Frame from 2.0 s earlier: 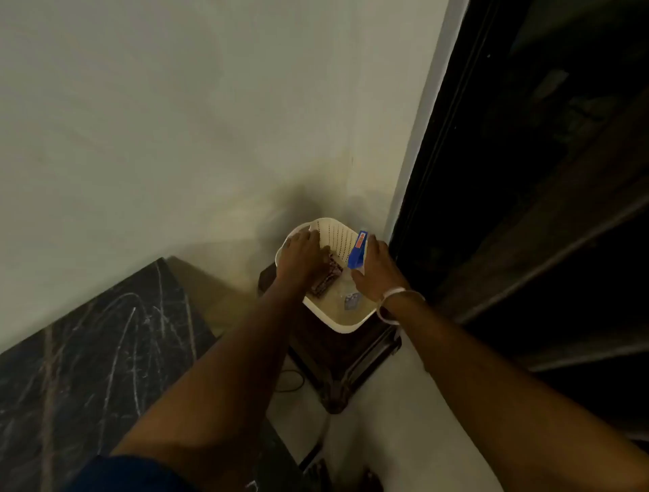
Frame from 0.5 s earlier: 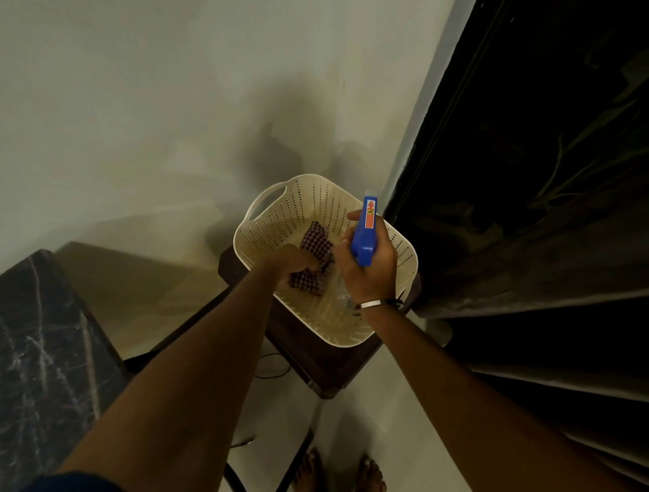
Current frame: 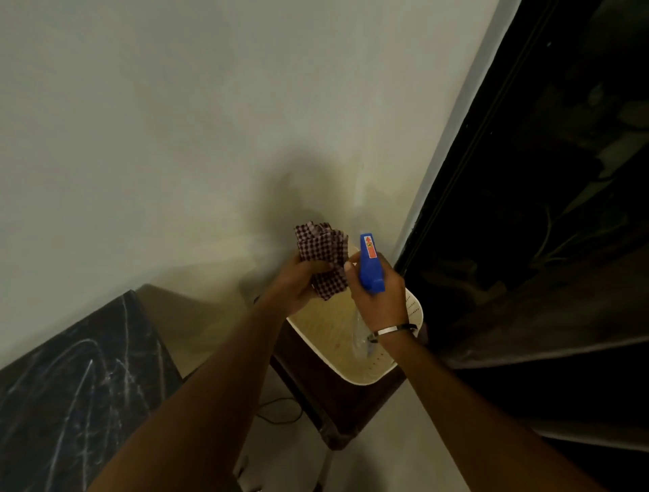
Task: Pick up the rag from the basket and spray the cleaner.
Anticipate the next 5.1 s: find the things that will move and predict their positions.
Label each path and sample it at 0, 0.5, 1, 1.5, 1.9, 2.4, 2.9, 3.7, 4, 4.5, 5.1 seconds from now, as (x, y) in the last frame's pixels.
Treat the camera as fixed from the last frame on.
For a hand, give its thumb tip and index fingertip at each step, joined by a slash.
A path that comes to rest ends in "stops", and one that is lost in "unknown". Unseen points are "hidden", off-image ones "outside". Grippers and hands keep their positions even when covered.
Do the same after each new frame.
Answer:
checkered rag: (323, 256) (313, 212) (299, 165) (304, 137) (313, 152) (322, 160) (323, 164) (333, 173) (329, 177) (327, 178) (314, 170)
clear spray bottle with blue nozzle: (367, 302) (359, 320) (368, 322) (390, 327) (404, 337) (405, 348) (419, 353) (405, 335) (408, 323) (419, 338) (409, 357)
left hand: (333, 267)/(332, 248) (294, 190)/(322, 193) (276, 130)/(322, 141) (273, 98)/(326, 111) (279, 113)/(329, 121) (292, 123)/(335, 134) (297, 129)/(336, 137) (308, 138)/(347, 150) (295, 139)/(337, 145) (288, 142)/(327, 147) (276, 134)/(320, 134)
right hand: (346, 263)/(353, 259) (315, 258)/(328, 257) (317, 229)/(333, 230) (323, 221)/(343, 212) (349, 227)/(365, 223) (336, 253)/(352, 255) (360, 256)/(375, 269) (342, 243)/(357, 241) (364, 221)/(377, 225) (367, 238)/(381, 248) (347, 266)/(360, 273)

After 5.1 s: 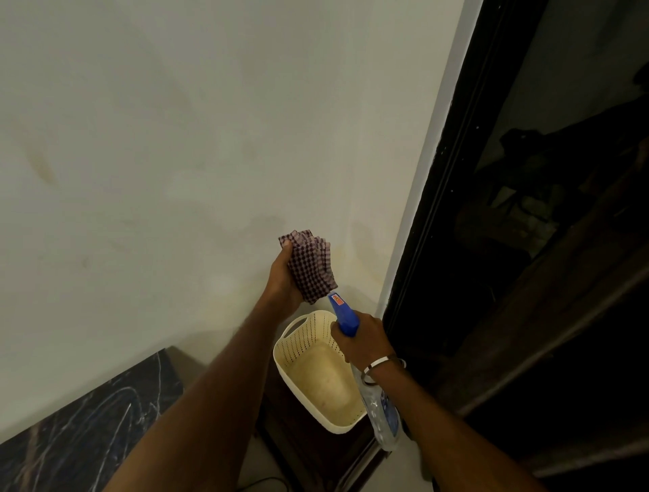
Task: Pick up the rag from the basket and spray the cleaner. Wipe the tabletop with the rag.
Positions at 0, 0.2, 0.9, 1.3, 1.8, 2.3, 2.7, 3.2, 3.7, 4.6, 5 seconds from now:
checkered rag: (309, 265) (311, 264) (322, 278) (322, 285) (322, 304) (316, 349) (314, 358) (310, 373) (273, 411) (125, 430) (119, 392)
clear spray bottle with blue nozzle: (368, 383) (367, 386) (368, 368) (365, 360) (351, 339) (350, 368) (353, 375) stops
left hand: (289, 245)/(313, 244) (289, 245)/(314, 244) (308, 258)/(331, 262) (309, 265)/(333, 270) (312, 286)/(336, 292) (302, 330)/(313, 332) (311, 347)/(309, 341) (305, 360)/(299, 352) (263, 396)/(269, 390) (116, 421)/(107, 407) (84, 443)/(61, 418)
right hand: (328, 322)/(336, 327) (325, 327)/(333, 329) (333, 309)/(340, 309) (335, 304)/(341, 305) (331, 302)/(337, 300) (336, 344)/(351, 333) (338, 352)/(362, 340) (346, 398)/(376, 385) (298, 387)/(290, 386) (110, 422)/(131, 398) (114, 408)/(123, 377)

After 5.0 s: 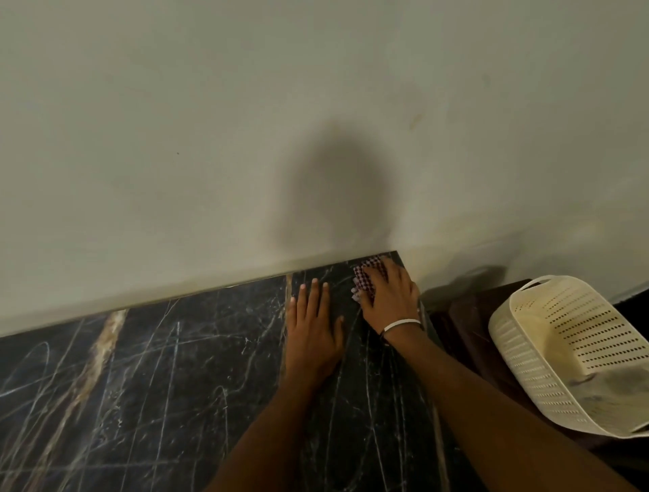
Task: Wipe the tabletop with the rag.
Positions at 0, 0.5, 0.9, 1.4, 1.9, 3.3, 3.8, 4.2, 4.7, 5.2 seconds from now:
checkered rag: (366, 278) (362, 266) (369, 263) (364, 276) (371, 290) (391, 314) (377, 322) (376, 335) (384, 346) (405, 362)
left hand: (341, 313)/(321, 280) (327, 310)/(310, 279) (325, 306)/(308, 275) (320, 315)/(302, 283) (318, 328)/(295, 296) (313, 348)/(292, 317) (314, 348)/(293, 318) (313, 349)/(294, 319) (313, 352)/(296, 321) (320, 372)/(301, 340)
right hand: (361, 291)/(369, 264) (353, 276)/(358, 249) (361, 273)/(367, 246) (353, 289)/(358, 260) (364, 301)/(370, 271) (387, 328)/(389, 295) (381, 337)/(382, 303) (370, 353)/(375, 316) (377, 363)/(384, 325) (392, 382)/(397, 342)

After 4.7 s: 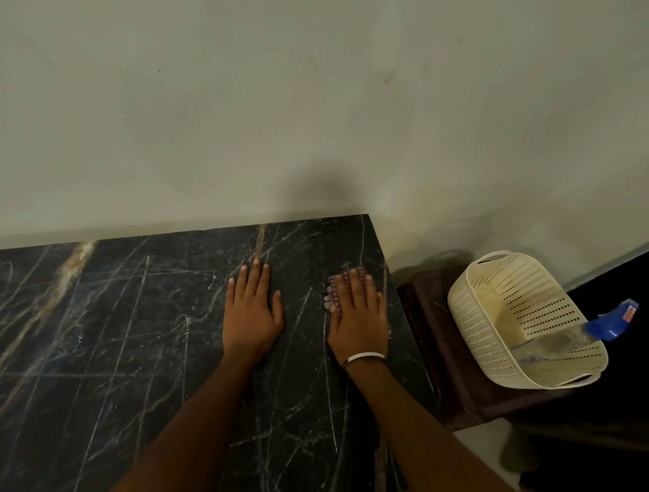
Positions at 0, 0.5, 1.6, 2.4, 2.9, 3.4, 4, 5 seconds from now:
checkered rag: (344, 291) (360, 305) (357, 341) (390, 352) (402, 375) (405, 402) (396, 442) outside
left hand: (276, 290)/(263, 262) (281, 307)/(266, 278) (289, 342)/(272, 312) (288, 370)/(272, 336) (288, 387)/(273, 349) (286, 415)/(269, 373) (284, 442)/(267, 397) (283, 486)/(268, 435)
right hand: (335, 306)/(345, 272) (347, 323)/(355, 287) (348, 363)/(354, 323) (387, 369)/(396, 333) (391, 396)/(404, 358) (396, 423)/(410, 383) (383, 465)/(399, 420) outside/(426, 473)

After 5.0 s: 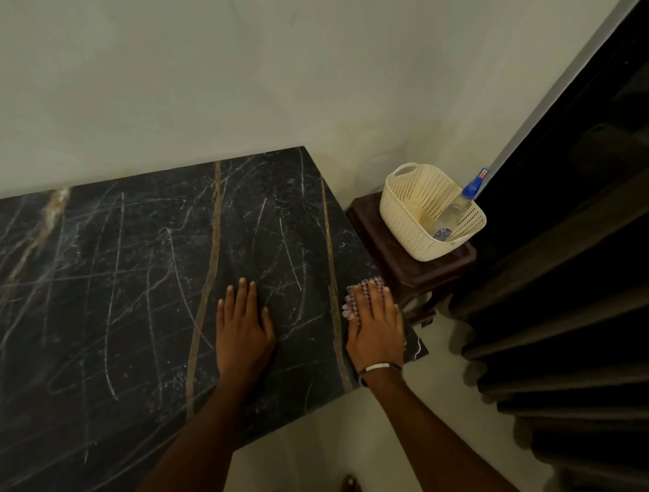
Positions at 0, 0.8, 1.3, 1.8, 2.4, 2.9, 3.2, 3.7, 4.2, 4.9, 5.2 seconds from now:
checkered rag: (362, 299) (375, 320) (360, 334) (321, 346) (314, 334) (306, 316) (304, 309) (306, 296) (303, 284) (316, 264) (289, 261)
left hand: (265, 307)/(248, 282) (276, 335)/(257, 309) (276, 350)/(256, 323) (262, 362)/(242, 334) (235, 351)/(216, 320) (225, 331)/(210, 302) (227, 321)/(212, 292) (227, 310)/(212, 282) (229, 294)/(214, 268) (228, 285)/(214, 260) (227, 279)/(212, 255)
right hand: (354, 315)/(362, 285) (369, 341)/(373, 307) (359, 353)/(362, 317) (314, 370)/(318, 330) (309, 354)/(314, 317) (301, 333)/(308, 299) (294, 326)/(304, 293) (296, 315)/(304, 283) (296, 302)/(302, 271) (311, 278)/(316, 251) (282, 278)/(285, 250)

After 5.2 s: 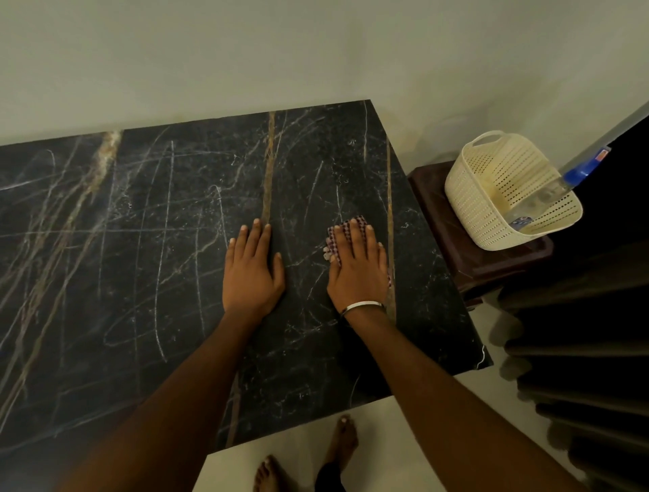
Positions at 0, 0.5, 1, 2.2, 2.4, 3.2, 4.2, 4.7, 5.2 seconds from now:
checkered rag: (346, 240) (349, 227) (344, 213) (354, 173) (329, 167) (338, 144) (314, 117) (289, 108) (281, 112)
left hand: (278, 253)/(263, 224) (275, 242)/(261, 213) (273, 225)/(259, 199) (268, 196)/(257, 171) (267, 189)/(256, 165) (263, 167)/(251, 143) (261, 148)/(250, 125) (259, 144)/(249, 121) (252, 144)/(240, 120)
right hand: (336, 259)/(343, 227) (343, 243)/(350, 211) (336, 229)/(341, 198) (347, 185)/(356, 158) (320, 182)/(325, 155) (328, 157)/(337, 131) (307, 130)/(313, 105) (287, 128)/(291, 102) (279, 130)/(279, 108)

